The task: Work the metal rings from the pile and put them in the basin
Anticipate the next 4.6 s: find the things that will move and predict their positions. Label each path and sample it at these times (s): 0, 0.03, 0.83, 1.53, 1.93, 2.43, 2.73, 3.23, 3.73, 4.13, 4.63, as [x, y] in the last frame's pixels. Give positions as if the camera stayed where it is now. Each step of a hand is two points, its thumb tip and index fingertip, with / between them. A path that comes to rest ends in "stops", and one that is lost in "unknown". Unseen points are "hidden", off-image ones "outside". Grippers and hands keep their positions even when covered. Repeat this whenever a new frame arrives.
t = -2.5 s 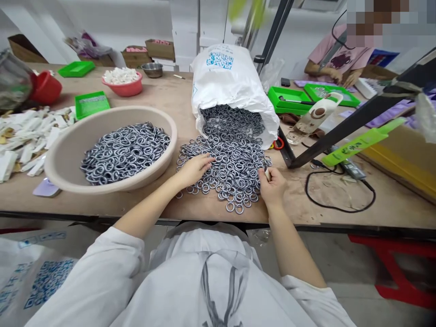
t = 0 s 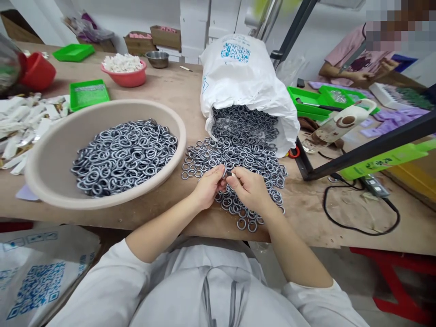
small white scraper blade: [234, 175] [233, 176] [234, 159] [238, 174] [232, 180] [243, 161] [238, 158] [239, 170] [235, 172] [233, 178] [232, 162]
handful of grey metal rings: [225, 174] [225, 174] [213, 166] [225, 182] [223, 180] [216, 172] [208, 168] [222, 179] [224, 177] [223, 180] [210, 170]
left hand: [228, 164]/[223, 176] [228, 164]/[223, 176] [214, 158]/[217, 158] [231, 166]/[230, 179] [228, 165]/[222, 180] [223, 161]/[224, 170] [210, 160]/[214, 160] [231, 163]/[230, 181] [230, 165]/[225, 178] [231, 168]/[224, 178] [214, 165]/[217, 157]
right hand: [228, 174]/[234, 184] [227, 176]/[234, 186] [231, 161]/[235, 162] [225, 170]/[225, 170] [225, 179]/[228, 189] [232, 160]/[239, 167] [231, 159]/[235, 167] [230, 169]/[223, 170] [228, 171]/[228, 178] [223, 179]/[234, 188] [226, 165]/[231, 166]

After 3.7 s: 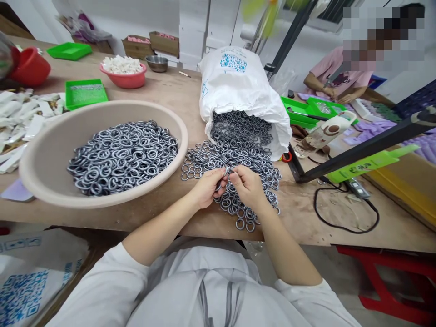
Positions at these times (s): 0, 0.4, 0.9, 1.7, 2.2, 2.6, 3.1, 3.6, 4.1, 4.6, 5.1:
small white scraper blade: [235, 173] [233, 179] [230, 165] [236, 191] [233, 171] [233, 174] [227, 160] [240, 161] [234, 170] [226, 175] [233, 173]
handful of grey metal rings: [224, 178] [223, 181] [210, 171] [223, 173] [223, 176] [224, 179] [213, 171] [213, 175] [222, 175] [219, 177] [221, 179]
left hand: [230, 166]/[225, 179] [231, 169]/[224, 179] [215, 166]/[217, 159] [228, 163]/[224, 174] [230, 164]/[223, 177] [232, 167]/[224, 179] [219, 161]/[222, 159] [216, 158]/[219, 166] [228, 163]/[225, 174] [225, 163]/[221, 174] [233, 170]/[226, 177]
right hand: [229, 172]/[228, 179] [224, 179]/[233, 188] [225, 167]/[229, 168] [227, 166]/[228, 172] [229, 171]/[230, 179] [227, 176]/[233, 187] [221, 162]/[224, 161] [230, 160]/[232, 166] [223, 170]/[223, 166] [221, 177]/[225, 186] [225, 171]/[227, 170]

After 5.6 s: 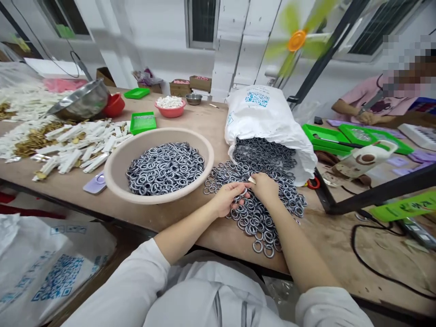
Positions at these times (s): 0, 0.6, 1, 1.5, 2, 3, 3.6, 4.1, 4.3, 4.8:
small white scraper blade: [251, 180] [251, 189] [256, 186] [246, 193] [253, 188] [244, 192] [249, 188] [252, 189] [256, 188] [247, 188]
left hand: [248, 185]/[250, 188] [250, 184]/[242, 189] [248, 180]/[240, 190] [246, 179]/[238, 191] [249, 185]/[242, 195] [245, 178]/[238, 191] [248, 183]/[241, 192] [249, 184]/[242, 193] [252, 185]/[243, 196] [245, 179]/[239, 192]
right hand: [250, 179]/[252, 182] [240, 189]/[242, 187] [247, 184]/[250, 192] [239, 190]/[243, 199] [241, 186]/[243, 189] [239, 191]/[241, 200] [240, 187]/[242, 185] [242, 188]/[243, 188] [246, 184]/[245, 190] [244, 190]/[245, 199]

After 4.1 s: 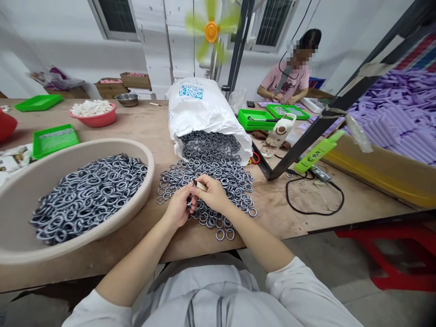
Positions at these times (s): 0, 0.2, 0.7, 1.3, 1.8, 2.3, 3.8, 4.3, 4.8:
right hand: [189, 188]/[193, 186] [192, 183]/[196, 188] [194, 188]/[198, 196] [195, 182]/[199, 188] [192, 184]/[198, 190] [194, 182]/[204, 191] [193, 184]/[199, 191] [191, 184]/[199, 192] [199, 177]/[207, 188]

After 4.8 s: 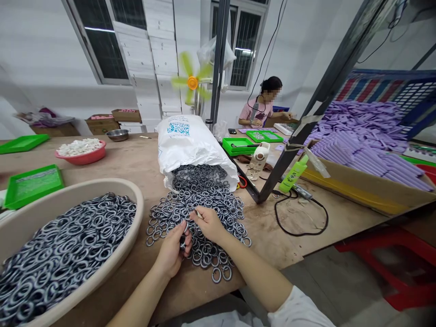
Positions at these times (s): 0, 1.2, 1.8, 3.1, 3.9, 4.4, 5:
small white scraper blade: [199, 214] [210, 205] [204, 208] [192, 222] [195, 212] [207, 231] [195, 214]
handful of grey metal rings: hidden hidden [175, 214] [186, 223] [179, 219] [190, 219] [185, 222]
left hand: [188, 221]/[188, 234] [96, 226]/[86, 222] [177, 222]/[177, 219] [184, 213]/[183, 227] [179, 213]/[182, 213] [193, 216]/[193, 225] [186, 213]/[186, 225]
right hand: [189, 212]/[199, 222] [205, 206]/[208, 206] [200, 210]/[203, 209] [186, 227]/[197, 233] [195, 213]/[198, 215] [189, 215]/[195, 222] [188, 216]/[191, 220]

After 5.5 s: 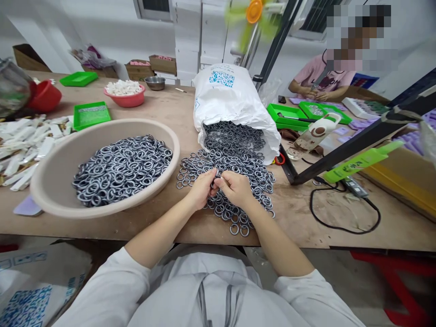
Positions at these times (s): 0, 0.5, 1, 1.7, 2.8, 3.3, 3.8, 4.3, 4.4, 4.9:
small white scraper blade: [222, 178] [232, 164] [239, 167] [225, 173] [236, 162] [237, 186] [236, 188] [233, 171] [226, 173] [220, 175]
handful of grey metal rings: [215, 180] [219, 187] [208, 178] [217, 175] [165, 150] hidden hidden hidden hidden hidden
grey metal ring: hidden hidden hidden hidden hidden [228, 164] [223, 170] [221, 170] [220, 170] [216, 173]
left hand: [220, 167]/[215, 180] [227, 174]/[218, 186] [212, 171]/[215, 171] [219, 167]/[213, 178] [168, 148]/[168, 140] [225, 169]/[227, 169] [226, 173]/[221, 175] [224, 169]/[219, 180] [224, 170]/[220, 179] [217, 164]/[212, 177]
right hand: [216, 178]/[225, 188] [231, 161]/[237, 176] [229, 165]/[236, 174] [220, 172]/[222, 181] [232, 166]/[234, 166] [227, 163]/[226, 164] [221, 167]/[223, 176] [217, 173]/[220, 172] [216, 173]/[218, 169] [216, 177]/[219, 184]

